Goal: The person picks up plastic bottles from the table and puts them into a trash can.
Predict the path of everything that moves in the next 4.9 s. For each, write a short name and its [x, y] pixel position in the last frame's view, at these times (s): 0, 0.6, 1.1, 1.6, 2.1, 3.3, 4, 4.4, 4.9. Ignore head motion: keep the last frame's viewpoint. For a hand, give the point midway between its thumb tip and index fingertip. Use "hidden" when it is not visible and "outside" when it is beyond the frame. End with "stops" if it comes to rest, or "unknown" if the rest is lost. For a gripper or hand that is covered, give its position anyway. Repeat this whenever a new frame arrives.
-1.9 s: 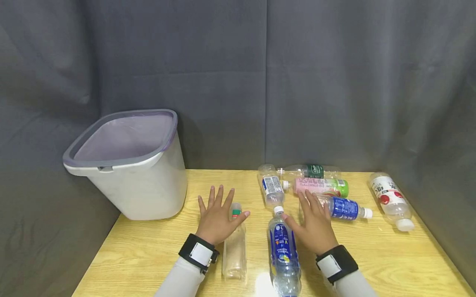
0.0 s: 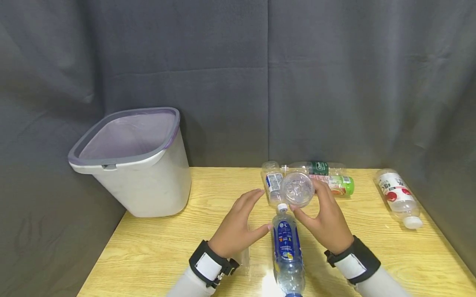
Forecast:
clear bottle with blue label and white cap: [299, 191] [281, 210] [260, 197] [203, 151] [135, 108] hidden hidden hidden hidden
blue-labeled bottle with blue cap: [287, 254] [287, 254] [287, 254] [287, 254] [290, 253] [290, 247] [280, 248] [277, 249] [276, 249]
left hand: [267, 204] [272, 210] [255, 198] [202, 157] [141, 120] [175, 147] [256, 201] [268, 210] [267, 211]
right hand: [296, 192] [280, 206] [273, 209] [273, 216] [281, 223] [283, 214] [273, 215] [273, 221] [272, 221]

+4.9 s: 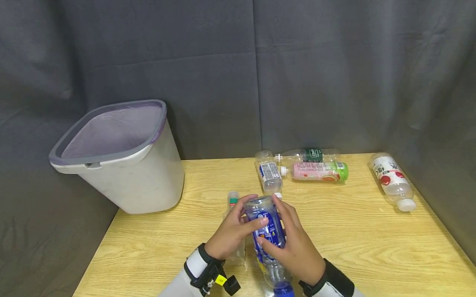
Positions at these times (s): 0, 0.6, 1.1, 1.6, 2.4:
blue-labeled bottle with blue cap: [269, 241] [227, 194] [138, 142] [72, 124] hidden
left hand: [260, 202] [213, 169] [117, 128] [42, 122] [78, 124]
right hand: [265, 213] [306, 195] [374, 182] [394, 190] [391, 186]

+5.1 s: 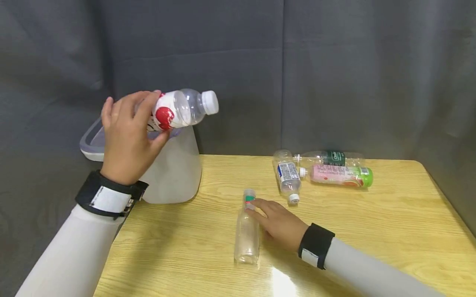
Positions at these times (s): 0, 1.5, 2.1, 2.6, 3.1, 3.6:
clear square bottle: [248, 230] [248, 208] [270, 202] [259, 189] [163, 109] [117, 79]
left hand: [170, 115] [219, 155] [263, 206] [253, 191] [171, 127] [126, 91]
right hand: [256, 215] [256, 207] [270, 202] [273, 198] [286, 182] [282, 174]

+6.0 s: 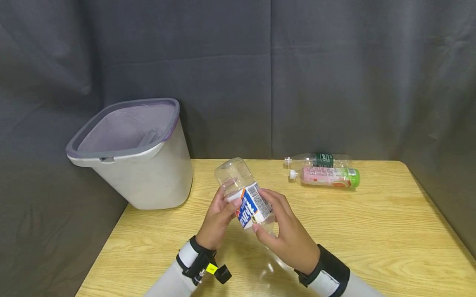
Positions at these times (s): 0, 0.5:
clear bottle with white and blue label: [246, 199] [222, 180]
left hand: [238, 186] [214, 170]
right hand: [256, 205] [272, 193]

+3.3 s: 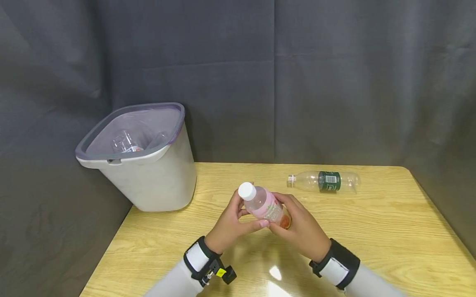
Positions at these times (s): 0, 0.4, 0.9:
pink and green labeled bottle: [266, 206] [261, 211] [249, 199]
left hand: [260, 199] [268, 209] [255, 196]

